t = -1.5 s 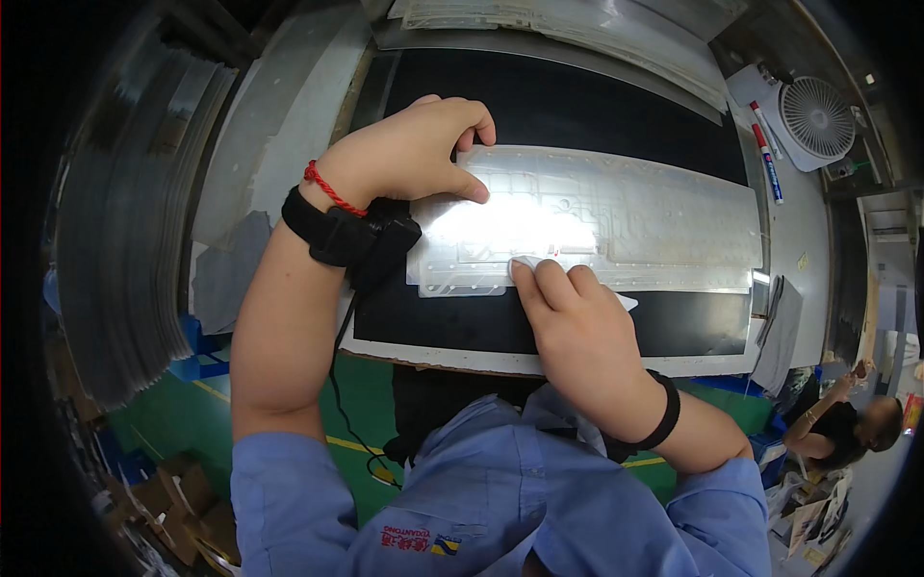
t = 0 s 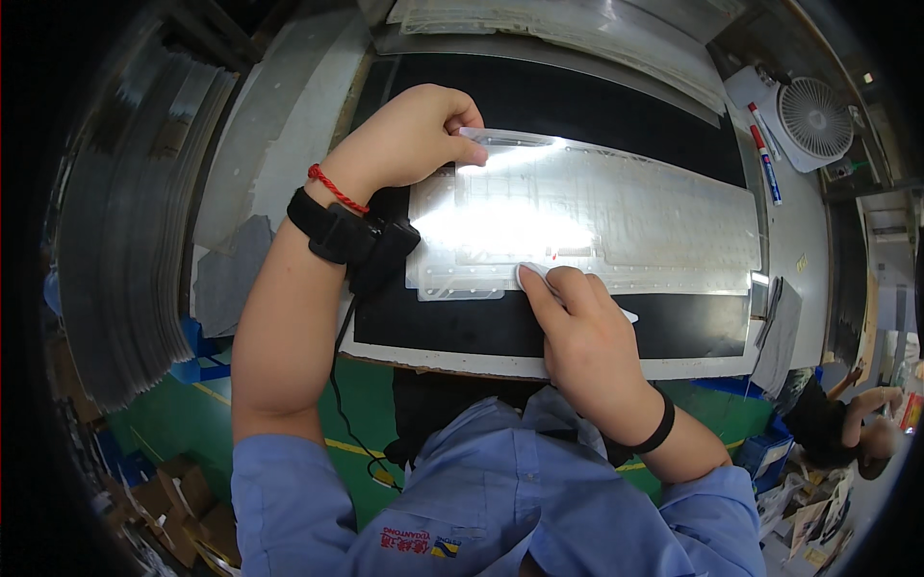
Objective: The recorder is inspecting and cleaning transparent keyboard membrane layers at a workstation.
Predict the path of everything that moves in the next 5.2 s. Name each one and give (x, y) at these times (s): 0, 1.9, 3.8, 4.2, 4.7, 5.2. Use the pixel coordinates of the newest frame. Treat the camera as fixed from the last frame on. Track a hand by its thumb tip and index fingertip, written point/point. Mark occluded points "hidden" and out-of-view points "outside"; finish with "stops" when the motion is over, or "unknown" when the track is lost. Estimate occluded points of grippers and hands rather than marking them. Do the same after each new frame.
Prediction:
white wiping cloth: (536, 273) (555, 316) (574, 320) (574, 320) (549, 321) (540, 319)
transparent keyboard membrane: (599, 216) (604, 191) (591, 187) (592, 185) (609, 224) (604, 222)
left hand: (477, 161)/(467, 143) (539, 110)/(550, 150) (552, 138)/(552, 129) (545, 129)/(546, 119) (502, 131)/(502, 106) (497, 160)/(505, 123)
right hand: (550, 322)/(534, 270) (557, 280)/(584, 235) (618, 231)/(612, 230) (636, 229)/(633, 231) (549, 292)/(554, 256) (511, 320)/(512, 268)

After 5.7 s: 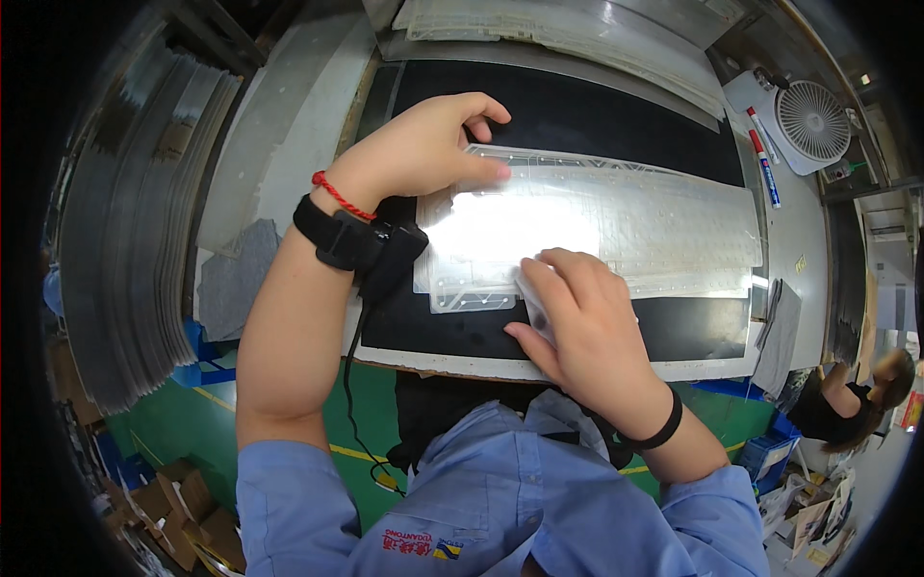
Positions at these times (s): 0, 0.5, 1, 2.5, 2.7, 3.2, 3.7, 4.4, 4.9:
white wiping cloth: (533, 306) (525, 323) (513, 320) (526, 315) (524, 315) (524, 312) (524, 310) (498, 265) (495, 268)
transparent keyboard membrane: (602, 225) (602, 227) (617, 230) (606, 160) (612, 126) (593, 100) hidden hidden hidden
left hand: (491, 174)/(495, 120) (471, 187)/(466, 140) (461, 182)/(462, 127) (471, 102)/(481, 105) (449, 73)/(469, 66) (434, 63)/(449, 58) (475, 140)/(475, 98) (485, 223)/(484, 174) (484, 220)/(482, 173)
right hand: (526, 328)/(530, 272) (550, 362)/(540, 326) (538, 363)/(535, 331) (547, 349)/(532, 315) (545, 352)/(532, 315) unknown

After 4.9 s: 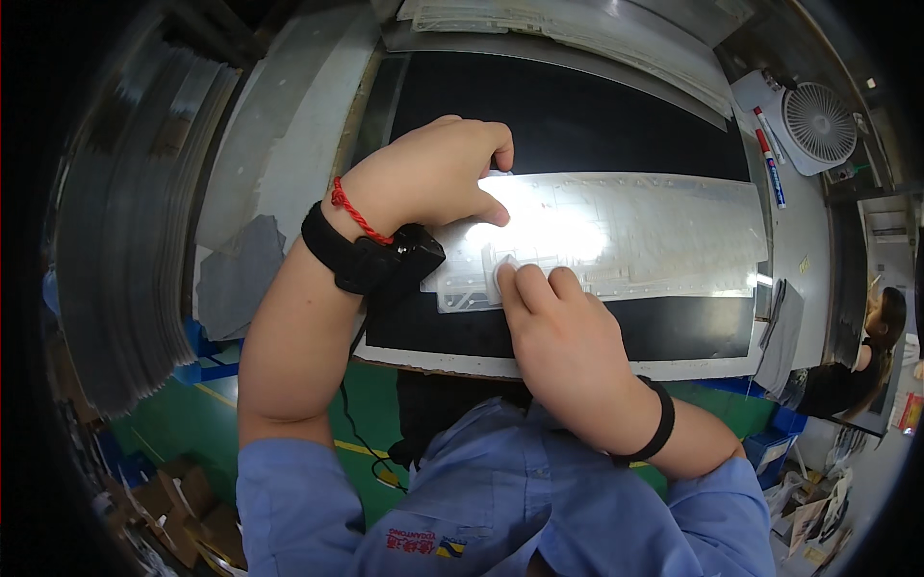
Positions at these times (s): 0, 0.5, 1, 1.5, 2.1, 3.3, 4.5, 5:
white wiping cloth: (504, 265) (507, 339) (501, 339) (506, 333) (464, 338) (450, 353) (531, 219) (532, 221)
transparent keyboard membrane: (614, 237) (610, 232) (611, 217) (622, 199) (629, 203) hidden hidden hidden
left hand: (494, 217)/(492, 168) (495, 209)/(491, 170) (493, 158)/(486, 124) (496, 108)/(470, 113) (486, 124)/(476, 117) (467, 74)/(463, 52) (481, 253)/(502, 181) (483, 252)/(502, 180)
right hand: (524, 324)/(520, 293) (534, 387)/(517, 338) (523, 391)/(504, 337) (526, 388)/(519, 356) (510, 371)/(466, 333) (485, 387)/(457, 347) (560, 259)/(553, 237) (559, 271)/(554, 252)

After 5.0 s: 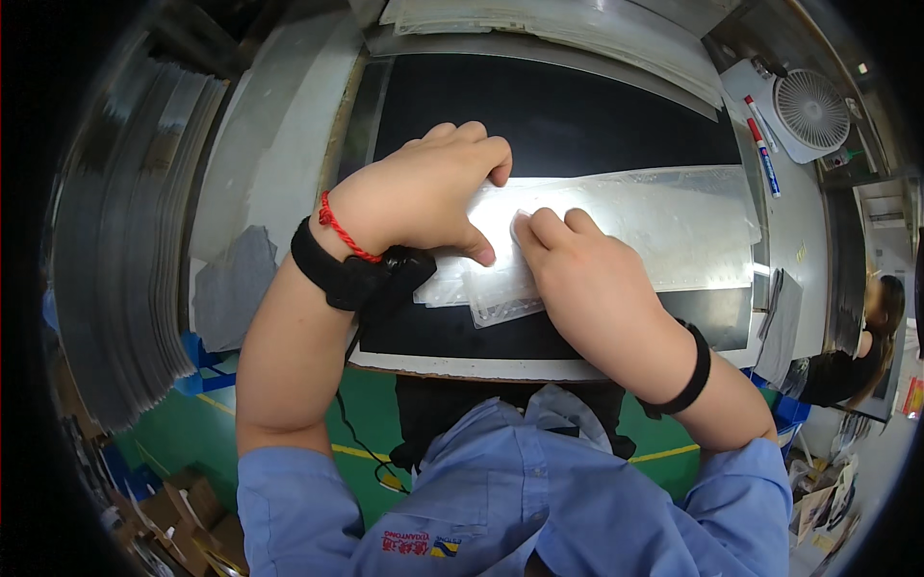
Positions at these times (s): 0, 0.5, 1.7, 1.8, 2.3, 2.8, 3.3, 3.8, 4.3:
white wiping cloth: (520, 221) (531, 217) (489, 334) (488, 332) (485, 330) (491, 330) (535, 204) (548, 210) (540, 207)
transparent keyboard membrane: (621, 234) (632, 232) (612, 191) (617, 185) (626, 83) hidden hidden hidden hidden
transparent keyboard membrane: hidden hidden hidden hidden (632, 202) (618, 216) (649, 229) (631, 232) (633, 238)
left hand: (472, 254)/(488, 181) (473, 252)/(489, 179) (471, 103)/(456, 124) (475, 112)/(467, 125) (408, 48)/(426, 46) (463, 228)/(488, 122) (475, 275)/(501, 180) (478, 272)/(501, 178) (475, 267)/(499, 177)
right hand: (549, 270)/(543, 251) (566, 251)/(553, 226) (526, 360)/(493, 328) (525, 362)/(493, 328) (522, 363)/(492, 327) (526, 362)/(494, 326) (569, 248)/(552, 219) (576, 254)/(559, 227) (574, 250)/(557, 225)

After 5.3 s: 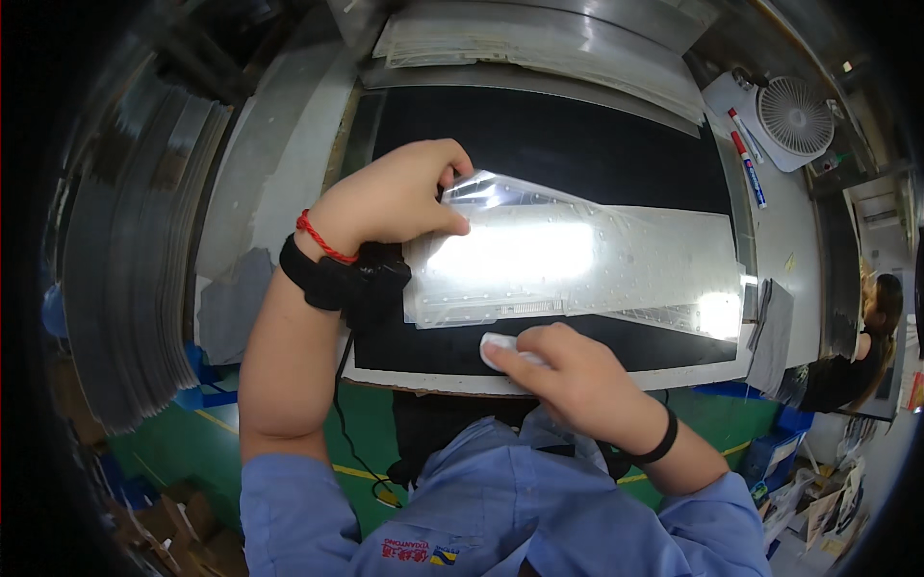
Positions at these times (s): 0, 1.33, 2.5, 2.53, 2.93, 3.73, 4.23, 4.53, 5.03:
white wiping cloth: (498, 348) (496, 343) (549, 280) (547, 272) (541, 273) (528, 325) (493, 340) stops
transparent keyboard membrane: hidden (603, 259) (580, 257) (581, 255) (577, 257) (576, 254) (598, 223) (590, 216) (582, 215)
left hand: (461, 228)/(460, 181) (401, 82)/(410, 74) (444, 264)/(455, 197) (444, 264)/(455, 197) (446, 262)/(455, 197) (447, 240)/(436, 187) (434, 145)/(432, 149) (429, 128)/(429, 147) (421, 125)/(430, 115)
right hand: (533, 378)/(491, 346) (530, 375)/(496, 338) (584, 324)/(559, 278) (584, 323)/(559, 277) (581, 327)/(555, 281) (557, 368)/(534, 318) (522, 376)/(497, 337) stops

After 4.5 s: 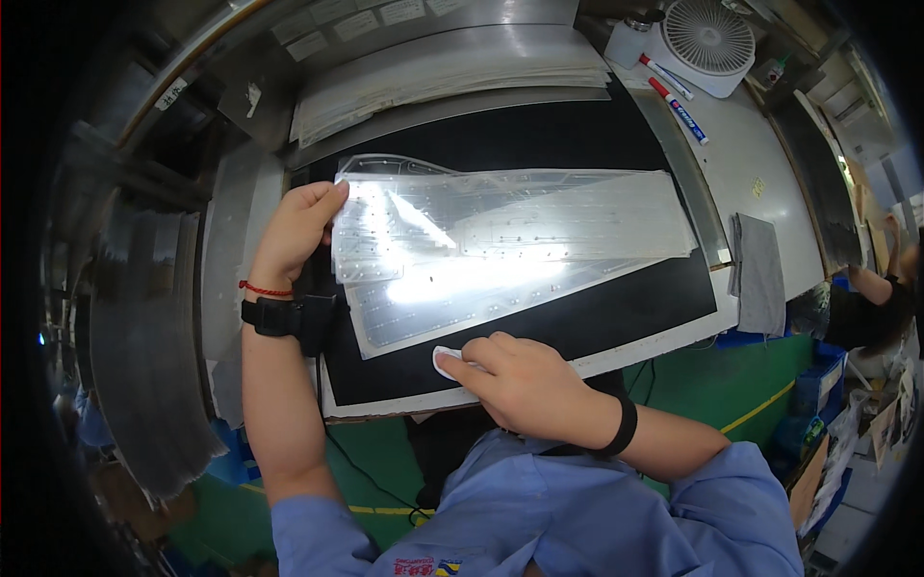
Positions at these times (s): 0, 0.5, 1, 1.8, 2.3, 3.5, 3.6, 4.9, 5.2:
white wiping cloth: (446, 359) (447, 360) (443, 360) (634, 277) (663, 277) (682, 244) (683, 245) (651, 312) (652, 313)
transparent keyboard membrane: (505, 219) (499, 221) (496, 199) (474, 239) (482, 144) hidden hidden hidden hidden
transparent keyboard membrane: hidden hidden hidden (522, 205) (522, 205) (488, 200) (487, 202) hidden hidden
transparent keyboard membrane: hidden hidden hidden hidden hidden (517, 260) (517, 260) (495, 277) (495, 277)
left hand: (348, 189)/(356, 204) (340, 189)/(350, 176) (328, 191)/(342, 189) (307, 195)/(322, 196) (286, 173)/(302, 166) (328, 185)/(332, 171) (327, 186)/(333, 172) (337, 199)/(345, 184) (337, 199)/(344, 183)
right hand: (484, 387)/(446, 356) (485, 386)/(446, 356) (482, 386)/(442, 358) (642, 300)/(626, 271) (671, 278)/(666, 249) (695, 247)/(681, 221) (696, 246)/(681, 221) (665, 341)/(650, 317) (666, 343)/(649, 319)

